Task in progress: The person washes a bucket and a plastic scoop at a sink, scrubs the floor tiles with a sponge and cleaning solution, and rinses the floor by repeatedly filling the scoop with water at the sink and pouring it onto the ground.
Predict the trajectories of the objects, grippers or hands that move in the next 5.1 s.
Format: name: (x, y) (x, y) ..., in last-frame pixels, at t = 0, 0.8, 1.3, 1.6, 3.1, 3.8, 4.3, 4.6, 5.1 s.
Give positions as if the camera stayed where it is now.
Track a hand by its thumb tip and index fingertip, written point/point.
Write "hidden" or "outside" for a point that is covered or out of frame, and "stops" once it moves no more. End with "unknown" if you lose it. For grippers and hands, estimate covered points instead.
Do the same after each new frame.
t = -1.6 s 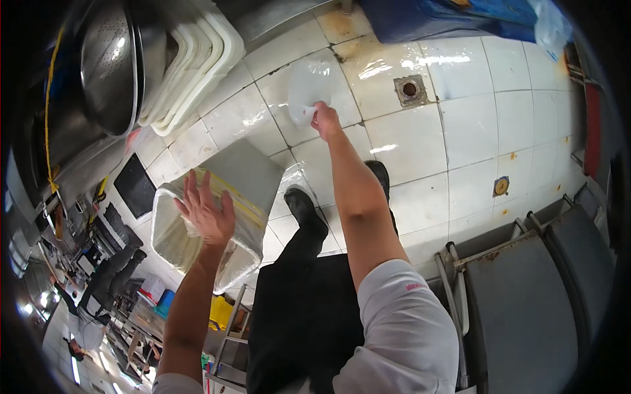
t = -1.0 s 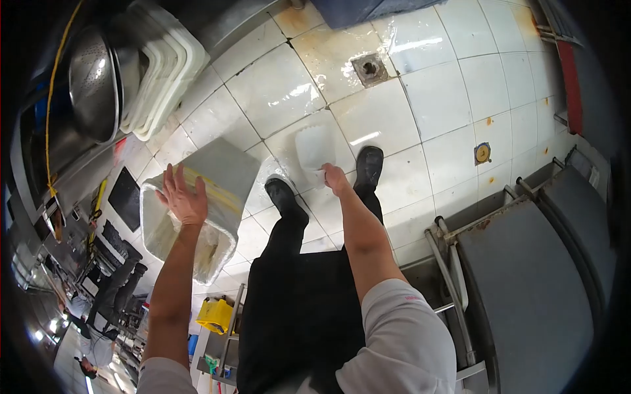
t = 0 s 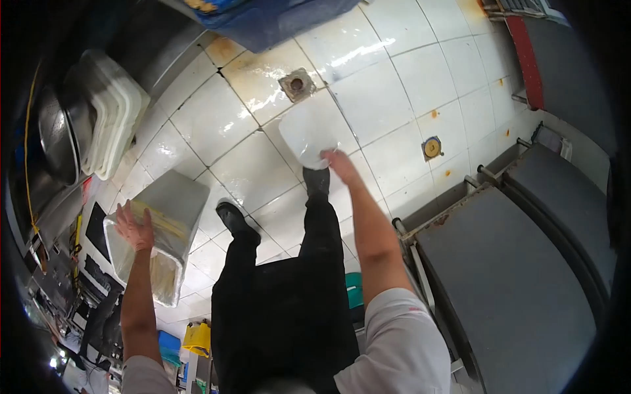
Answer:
white plastic jug scoop: (309, 135) (375, 50) (352, 48) (375, 77) (369, 344) outside outside stops
gray bin with plastic liner: (156, 232) (160, 220) (160, 220) (160, 220) (147, 273) (157, 259) (160, 259) (172, 263) (263, 286)
left hand: (145, 211)/(127, 200) (202, 248)/(186, 225) (208, 269)/(188, 247) (209, 270)/(189, 248) (141, 290)/(135, 277) (178, 248)/(172, 247) (184, 248)/(176, 243) (189, 252)/(179, 245) (284, 302)/(288, 297)
right hand: (323, 154)/(321, 155) (381, 52)/(393, 58) (366, 54)/(373, 52) (393, 88)/(397, 87) (381, 360)/(374, 349) outside outside outside outside

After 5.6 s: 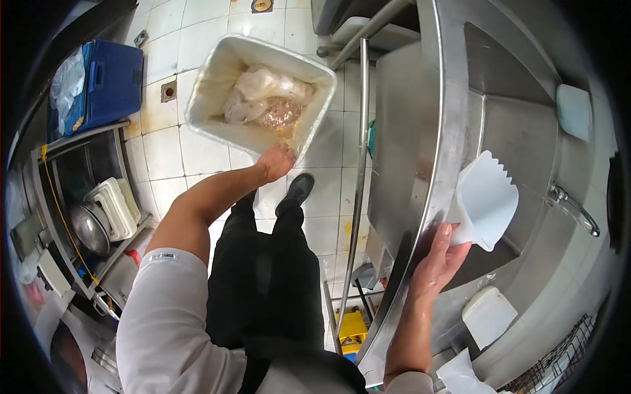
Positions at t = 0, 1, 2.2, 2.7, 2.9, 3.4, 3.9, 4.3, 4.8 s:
white plastic jug scoop: (485, 201) (501, 190) (519, 170) (512, 188) (510, 183) (501, 167) (529, 183) (535, 179) (542, 193)
gray bin with plastic liner: (260, 100) (327, 94) stops
left hand: (286, 163)/(285, 161) (545, 195)/(552, 177) (533, 183)/(527, 181) (508, 181)/(509, 174) (510, 176)/(511, 169) (515, 170)/(510, 169) (539, 198)/(535, 196) (521, 166)/(523, 153) (507, 141)/(517, 128)
right hand: (448, 226)/(449, 225) (520, 185)/(512, 183) (556, 192)/(551, 187) (567, 181)/(562, 178) (547, 170)/(538, 165) (535, 180)/(531, 182) (541, 190)/(530, 192) (555, 190)/(548, 179) (540, 208)/(532, 203)

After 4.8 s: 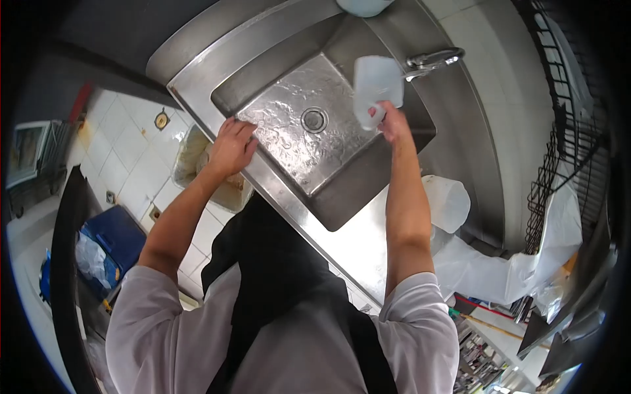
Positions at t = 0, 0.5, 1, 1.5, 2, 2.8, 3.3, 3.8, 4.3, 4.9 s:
white plastic jug scoop: (378, 88) (383, 111) (369, 124) (358, 129) (360, 128) (355, 131) (359, 125) (356, 108) (348, 114) (341, 110)
left hand: (256, 138)/(258, 124) (236, 92)/(242, 84) (119, 25)/outside (187, 130)/(196, 93) unknown
right hand: (384, 100)/(378, 102) (383, 121)/(376, 124) (374, 127)/(366, 132) (363, 131)/(356, 135) (364, 133)/(358, 139) (358, 137)/(353, 140) (361, 135)/(356, 139) (361, 122)/(357, 120) (359, 123)/(356, 121) (355, 119)/(350, 120)

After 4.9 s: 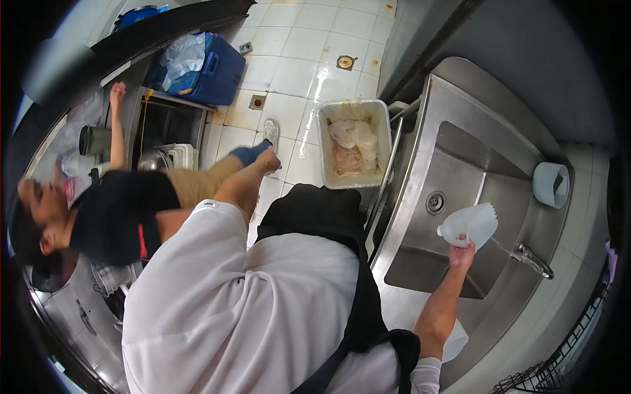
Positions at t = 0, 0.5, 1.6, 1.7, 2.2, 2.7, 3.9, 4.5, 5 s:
white plastic jug scoop: (469, 225) (472, 229) (472, 231) (471, 236) (376, 233) (282, 215) (264, 204) (235, 195) (243, 178)
left hand: (278, 165)/(272, 150) (288, 154)/(285, 142) (230, 202)/(231, 204) (223, 214)/(225, 216) (217, 244)/(216, 241) (224, 257)/(221, 252) (193, 283)/(194, 283) (194, 281)/(195, 281) (191, 262)/(192, 262)
right hand: (470, 239)/(465, 235) (470, 243)/(467, 237) (479, 247)/(474, 242) (478, 256)/(474, 250) (399, 271)/(396, 263) (293, 231)/(294, 231) (264, 218)/(265, 218) (237, 207)/(238, 206) (245, 187)/(245, 188)

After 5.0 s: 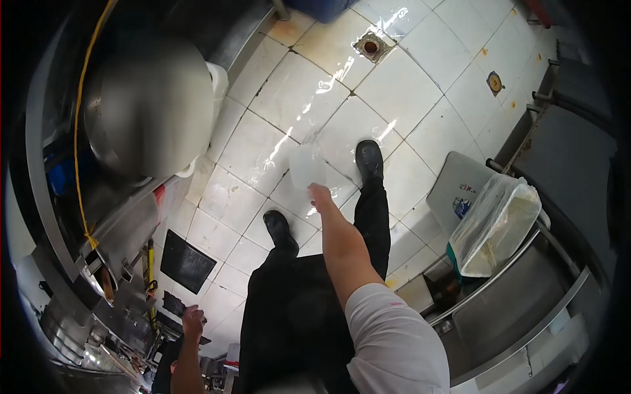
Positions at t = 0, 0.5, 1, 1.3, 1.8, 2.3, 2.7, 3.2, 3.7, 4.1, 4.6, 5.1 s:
white plastic jug scoop: (308, 168) (373, 144) (443, 155) (433, 146) (462, 127) (479, 116) (486, 92) (509, 44) outside outside outside hidden
left hand: (201, 312)/(199, 306) (208, 267)/(204, 259) (247, 239)/(238, 230) (278, 223)/(265, 213) (311, 162)/(294, 149) (285, 125)/(273, 121) (301, 78)/(290, 77) outside (460, 1)/(447, 1) (480, 17)/(469, 19) (501, 65)/(489, 69) (500, 20)/(490, 22)
right hand: (308, 188)/(306, 188) (382, 171)/(381, 173) (440, 167)/(435, 169) (435, 163)/(431, 171) (463, 143)/(458, 143) (478, 123)/(473, 126) (496, 109)/(492, 112) (518, 54)/(517, 62) (484, 3)/(485, 5) outside outside unknown

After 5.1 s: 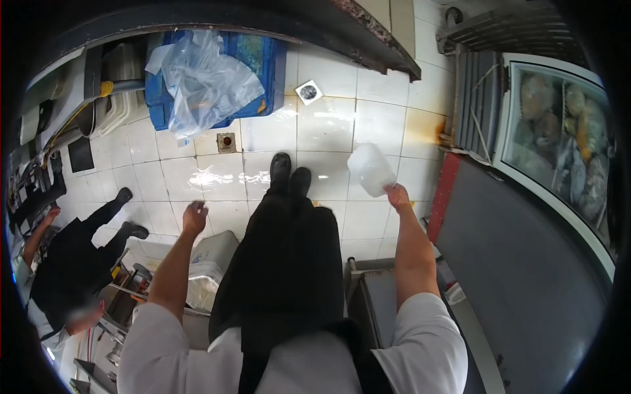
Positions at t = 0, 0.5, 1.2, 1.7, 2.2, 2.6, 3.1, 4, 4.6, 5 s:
white plastic jug scoop: (372, 168) (391, 137) (430, 93) (440, 69) (436, 45) (435, 36) (431, 35) (411, 32) (216, 97) (129, 156)
left hand: (206, 208)/(203, 204) (211, 169)/(207, 160) outside/(160, 1) unknown
right hand: (383, 187)/(385, 185) (399, 156)/(397, 155) (453, 114)/(451, 114) (464, 85)/(460, 87) (463, 59)/(457, 61) (461, 46)/(456, 49) (457, 44)/(453, 47) (449, 29)/(441, 31) (255, 58)/(261, 64) (135, 130)/(146, 130)

